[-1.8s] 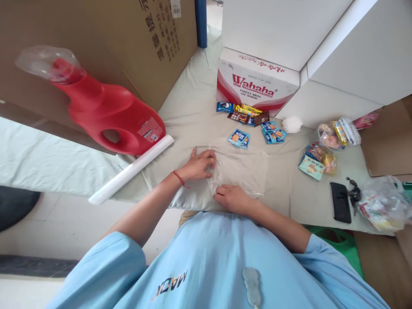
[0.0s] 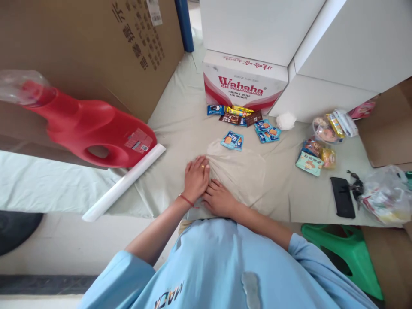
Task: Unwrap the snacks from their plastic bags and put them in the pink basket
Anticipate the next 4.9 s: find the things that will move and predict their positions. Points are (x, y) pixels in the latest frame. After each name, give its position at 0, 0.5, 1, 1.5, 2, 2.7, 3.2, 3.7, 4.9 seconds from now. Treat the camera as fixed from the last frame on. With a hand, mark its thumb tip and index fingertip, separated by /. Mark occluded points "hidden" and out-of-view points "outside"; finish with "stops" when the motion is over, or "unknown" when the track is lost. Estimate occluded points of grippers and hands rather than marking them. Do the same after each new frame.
clear plastic wrap sheet: (237, 176) (235, 185) (235, 185) (235, 185) (235, 185) (235, 185) (235, 185) (235, 185) (230, 189)
brown chocolate snack packet: (231, 119) (231, 119) (230, 118) (235, 113) (256, 114) (257, 124) (227, 179) (232, 178) (229, 180)
brown chocolate snack packet: (254, 118) (254, 118) (254, 118) (255, 119) (256, 119) (258, 126) hidden hidden hidden
left hand: (209, 166)/(210, 160) (213, 174)/(212, 160) (212, 174)/(211, 160) (211, 174)/(211, 161) (210, 173)/(210, 163) (210, 173)/(210, 162) (210, 173)/(209, 161) (211, 173)/(209, 161) (202, 188)/(214, 180)
right hand: (201, 204)/(196, 196) (239, 141)/(229, 135) (240, 123)/(237, 120) (243, 114)/(240, 113) (261, 111)/(256, 110) (258, 130)/(257, 120) (229, 187)/(229, 175) (236, 186)/(234, 174) (245, 202)/(237, 194)

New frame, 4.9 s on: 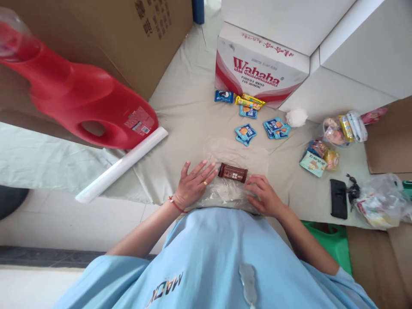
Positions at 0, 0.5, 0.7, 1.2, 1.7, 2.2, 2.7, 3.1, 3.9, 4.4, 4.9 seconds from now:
clear plastic wrap sheet: (232, 182) (235, 175) (235, 169) (236, 165) (236, 170) (234, 166) (228, 171) (232, 173) (238, 173) (234, 171) (224, 167)
brown chocolate snack packet: (233, 173) (233, 173) (233, 173) (233, 173) (236, 173) (236, 172) (229, 171) (229, 172) (237, 173) (234, 171) (224, 167)
left hand: (204, 178)/(217, 171) (202, 182)/(204, 185) (204, 162)/(205, 168) (221, 183)/(227, 180) (229, 172)/(234, 167) (231, 172)/(231, 167) (196, 157)/(198, 153) (210, 167)/(209, 165) (232, 183)/(238, 171) (233, 183)/(238, 174) (204, 190)/(209, 190)
right hand: (247, 196)/(240, 188) (258, 192)/(254, 192) (260, 171)/(258, 173) (255, 150)/(253, 145) (241, 152)/(242, 151) (238, 162)/(232, 160) (238, 178)/(226, 172) (240, 197)/(232, 187) (249, 175)/(243, 168) (243, 171)/(241, 170) (220, 177)/(222, 162)

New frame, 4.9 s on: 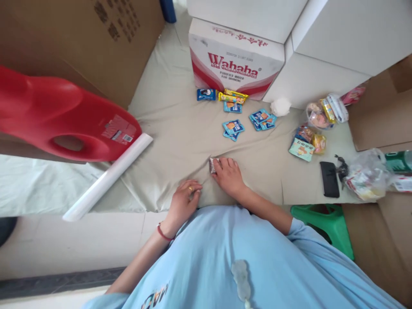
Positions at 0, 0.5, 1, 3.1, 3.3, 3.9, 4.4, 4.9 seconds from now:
clear plastic wrap sheet: (216, 165) (232, 172) hidden (289, 136) stops
brown chocolate snack packet: (216, 165) (232, 172) hidden (289, 136) stops
white paper bowl with blue print: hidden hidden hidden hidden (171, 96) (191, 90) (203, 88) (208, 96)
crumpled clear plastic wad: hidden hidden hidden hidden hidden (209, 98) (209, 98) (224, 120)
left hand: (198, 190)/(203, 190) (235, 174)/(232, 167) (225, 173)/(224, 171) unknown
right hand: (213, 175)/(212, 160) (240, 164)/(234, 165) unknown

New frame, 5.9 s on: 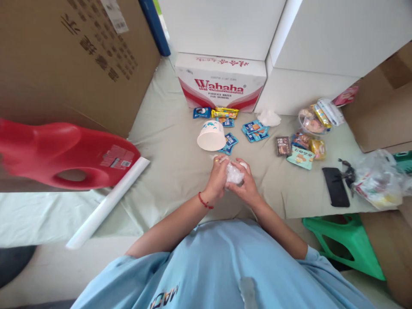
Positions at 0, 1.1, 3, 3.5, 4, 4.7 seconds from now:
crumpled clear plastic wad: (234, 174) (287, 117) stops
clear plastic wrap sheet: hidden hidden hidden hidden (290, 115) (247, 116)
left hand: (229, 157)/(227, 157) (203, 150)/(188, 134) unknown

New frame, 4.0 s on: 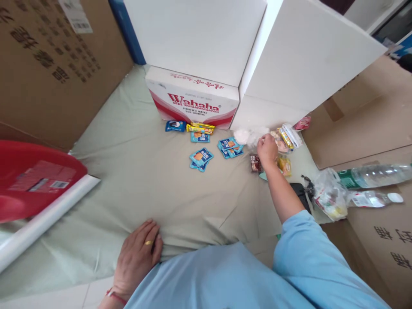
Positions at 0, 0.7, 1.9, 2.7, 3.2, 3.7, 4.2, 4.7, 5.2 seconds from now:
clear plastic wrap sheet: (261, 136) (218, 137) (201, 215) (206, 207) (193, 204) (203, 208) (198, 216) stops
yellow snack bars: (200, 128) (200, 128) (200, 128) (200, 128) (200, 128) (200, 128) (200, 128) (194, 128) (189, 130)
left hand: (159, 235)/(161, 226) (156, 220)/(168, 220) (188, 195)/(198, 196) (212, 210)/(209, 210) (139, 226)/(137, 220) (179, 195)/(183, 191) (178, 204)/(181, 187) (178, 204)/(180, 187) unknown
right hand: (262, 140)/(261, 139) (229, 165)/(227, 165) (236, 199)/(231, 195) (211, 204)/(212, 202) (228, 202)/(228, 201) (234, 205)/(233, 203) (239, 169)/(238, 168) (195, 132)/(198, 123) (192, 136)/(194, 127)

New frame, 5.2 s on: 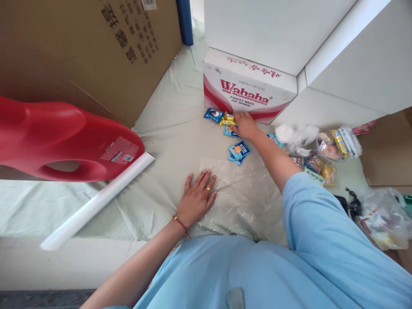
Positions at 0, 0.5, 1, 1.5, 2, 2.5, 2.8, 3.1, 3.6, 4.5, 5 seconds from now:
clear plastic wrap sheet: (235, 200) (235, 200) (235, 200) (235, 200) (235, 200) (235, 200) (235, 200) (235, 200) (235, 200) (228, 188) (217, 191)
yellow snack bars: (229, 120) (249, 114) (241, 123) (244, 160) (227, 189) (224, 193) (224, 192) (223, 193) (228, 193) (232, 193) (221, 191)
right hand: (232, 126)/(234, 117) (244, 125)/(252, 116) (242, 131)/(243, 118) (248, 172)/(239, 155) (236, 194)/(229, 182) (228, 202)/(221, 186) (227, 200)/(221, 187) (227, 199)/(221, 189) (236, 204)/(233, 186) (257, 178)/(253, 177) (224, 191)/(220, 186)

